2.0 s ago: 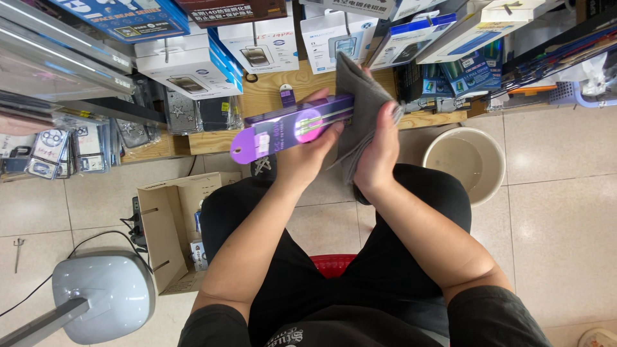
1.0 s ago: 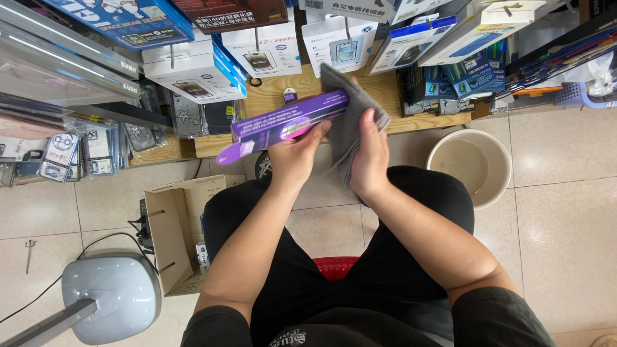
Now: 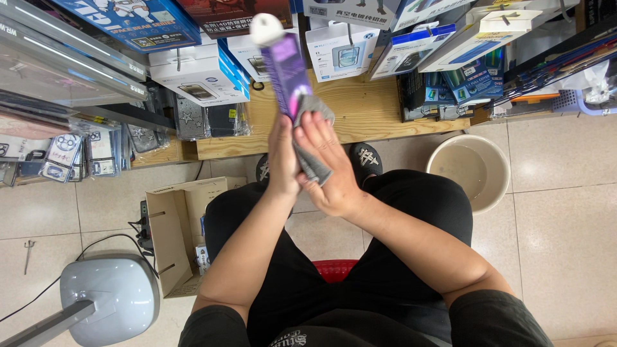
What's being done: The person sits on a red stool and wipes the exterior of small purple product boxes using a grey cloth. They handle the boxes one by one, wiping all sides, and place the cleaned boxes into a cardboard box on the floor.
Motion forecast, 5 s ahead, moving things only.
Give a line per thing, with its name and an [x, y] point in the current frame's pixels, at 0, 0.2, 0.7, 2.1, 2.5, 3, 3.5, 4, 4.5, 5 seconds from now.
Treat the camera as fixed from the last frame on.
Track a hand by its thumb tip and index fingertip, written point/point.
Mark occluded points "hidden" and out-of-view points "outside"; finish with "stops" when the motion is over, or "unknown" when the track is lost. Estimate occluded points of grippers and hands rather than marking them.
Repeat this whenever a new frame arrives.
purple cable box: [292, 90] [335, 115] [339, 124] [268, 112] [148, 215] [198, 212] [224, 205] [215, 203] [215, 204] [215, 208]
grey cloth: [312, 140] [350, 120] [386, 111] [392, 94] [376, 93] [353, 161] [331, 158] [337, 155] [336, 157] [330, 157]
left hand: [287, 114]/[295, 89] [326, 134]/[352, 120] [326, 143]/[335, 103] [248, 101]/[246, 65] [144, 216]/[137, 211] [196, 216]/[188, 219] [227, 217]/[226, 212] [226, 210]/[223, 202] [231, 207]/[228, 197] [235, 215]/[236, 200]
right hand: [296, 179]/[296, 132] [342, 149]/[343, 95] [403, 114]/[378, 93] [432, 72]/[413, 70] [408, 73]/[392, 61] [370, 134]/[355, 128] [335, 134]/[336, 119] [345, 131]/[343, 124] [342, 135]/[343, 127] [337, 136]/[337, 128]

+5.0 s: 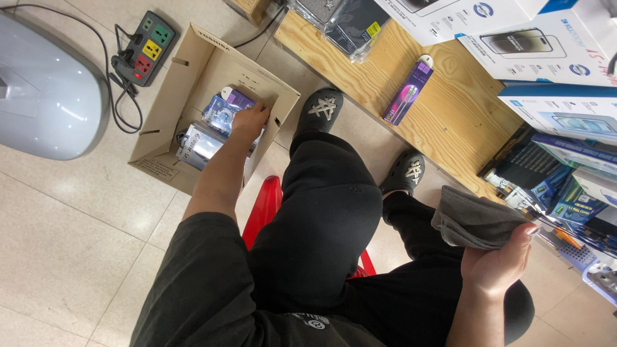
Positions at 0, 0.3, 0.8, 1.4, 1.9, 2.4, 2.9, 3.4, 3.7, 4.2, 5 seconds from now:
purple cable box: [243, 103] [255, 111] [255, 111] hidden hidden hidden hidden hidden hidden hidden hidden
purple cable box: [408, 92] [408, 92] [405, 96] [398, 109] [581, 150] [538, 228] [518, 146] [507, 245] [517, 166] [507, 157] [577, 249]
grey cloth: [478, 220] [486, 224] [542, 249] [535, 235] outside outside [525, 263] outside [548, 271] [551, 271] outside
left hand: [258, 127]/[268, 112] [258, 110]/[255, 89] [411, 113]/[414, 90] [409, 141]/[396, 116] [589, 262]/outside [616, 275]/outside outside outside outside [596, 185]/[594, 139] outside
right hand: [533, 228]/[511, 198] [552, 238]/[521, 208] [616, 288]/[593, 239] [585, 255]/[556, 224] outside outside [461, 304]/[509, 253] [607, 326]/outside [482, 306]/[538, 264] [492, 299]/[557, 256] outside

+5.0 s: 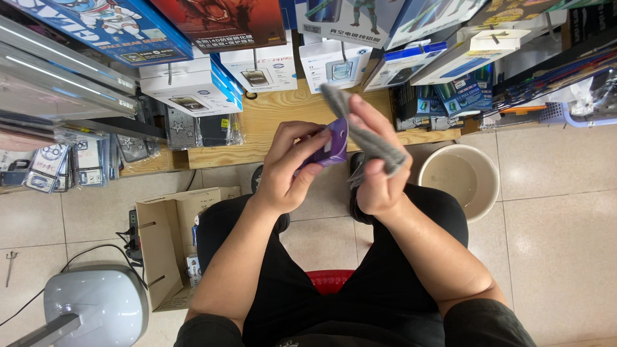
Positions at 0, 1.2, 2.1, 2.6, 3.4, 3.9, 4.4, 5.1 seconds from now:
purple cable box: [326, 147] [338, 148] [338, 148] [338, 149] [312, 164] [281, 139] [286, 145] [320, 168]
grey cloth: [364, 135] [372, 134] [371, 159] [368, 144] [357, 132] [288, 171] [297, 165] [343, 125]
left hand: [320, 166]/[330, 132] [323, 163]/[336, 133] [325, 155]/[340, 125] [327, 155]/[338, 125] [315, 141]/[318, 113] [259, 122]/[270, 95] [276, 130]/[279, 105] [321, 143]/[316, 110]
right hand: [381, 167]/[351, 113] [387, 122]/[355, 112] [372, 155]/[347, 142] [371, 136]/[350, 130] [380, 107]/[377, 121] [277, 216]/[271, 167] [288, 199]/[289, 145] [344, 143]/[343, 97]

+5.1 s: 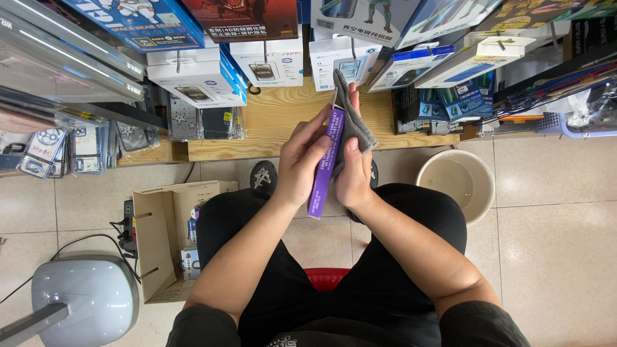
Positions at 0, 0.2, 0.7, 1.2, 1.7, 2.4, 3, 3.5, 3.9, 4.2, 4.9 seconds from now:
purple cable box: [326, 162] [292, 137] [299, 141] [337, 171] [326, 163] [324, 164] [322, 156] [320, 170] [329, 160] [326, 153] [303, 150]
grey cloth: [352, 120] [311, 165] [303, 160] [358, 112] [377, 140] [374, 141] [367, 132] [360, 144] [368, 147] [378, 136] [342, 154]
left hand: [328, 137]/[325, 105] [282, 113]/[285, 88] [293, 121]/[298, 97] [338, 149]/[339, 121] [331, 142]/[334, 115] [328, 143]/[336, 118] [313, 135]/[326, 105] [317, 135]/[336, 112] [324, 137]/[343, 118] [319, 135]/[335, 112] [299, 119]/[308, 114]
right hand: [352, 138]/[353, 93] [306, 203]/[298, 149] [301, 199]/[305, 141] [371, 135]/[373, 80] [410, 139]/[355, 118] [393, 130]/[350, 124] [393, 118]/[361, 122] [394, 168]/[335, 133] [409, 146]/[342, 134] [409, 119]/[351, 126] [367, 147]/[326, 112]

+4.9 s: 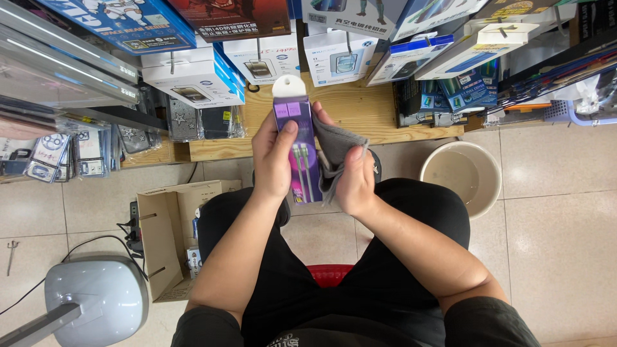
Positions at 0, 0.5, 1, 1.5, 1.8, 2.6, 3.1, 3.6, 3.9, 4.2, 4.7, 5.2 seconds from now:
purple cable box: [299, 149] [290, 145] [268, 133] [306, 152] [237, 129] [324, 153] [273, 122] [322, 156] [287, 133] [280, 121] [288, 121] [262, 129]
grey cloth: [336, 152] [302, 154] [288, 169] [322, 137] [282, 191] [346, 116] [283, 169] [337, 120] [320, 161] [283, 170] [294, 163] [273, 207]
left hand: [294, 118]/[302, 113] [280, 115]/[289, 97] [248, 111]/[238, 86] [290, 133]/[277, 100] [204, 109]/[191, 79] [310, 130]/[299, 95] [243, 98]/[266, 88] [318, 130]/[327, 105] [271, 106]/[289, 89] [264, 113]/[272, 98] [269, 112]/[286, 99] [242, 107]/[268, 99]
right hand: [362, 145]/[320, 110] [300, 190]/[287, 138] [287, 196]/[282, 145] [305, 169]/[307, 103] [281, 220]/[273, 173] [361, 127]/[347, 80] [270, 210]/[263, 162] [346, 149]/[341, 86] [339, 191]/[318, 158] [287, 206]/[274, 158] [288, 211]/[275, 160] [272, 248]/[253, 204]

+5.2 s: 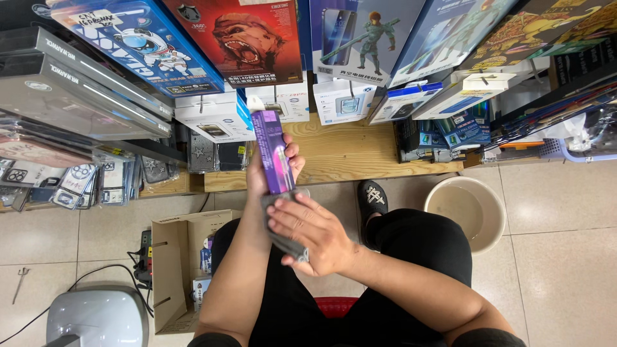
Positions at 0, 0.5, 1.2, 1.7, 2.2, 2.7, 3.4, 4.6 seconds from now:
purple cable box: [276, 159] [317, 181] [330, 181] [334, 174] [329, 176] [326, 177] [246, 149] [293, 155]
grey cloth: [285, 227] [317, 177] [361, 170] [366, 170] [363, 161] [361, 166] [286, 207] [356, 163]
left hand: [259, 140]/[282, 134] [310, 157]/[318, 140] [328, 176]/[331, 146] [330, 178]/[338, 151] [321, 166]/[333, 136] [319, 165]/[331, 136] [212, 132]/[232, 113] [324, 155]/[313, 142]
right hand: [283, 264]/[267, 223] [316, 207]/[308, 165] [384, 171]/[341, 148] [382, 166]/[348, 151] [394, 183]/[345, 145] [385, 168]/[343, 149] [293, 241]/[276, 211] [377, 150]/[351, 135]

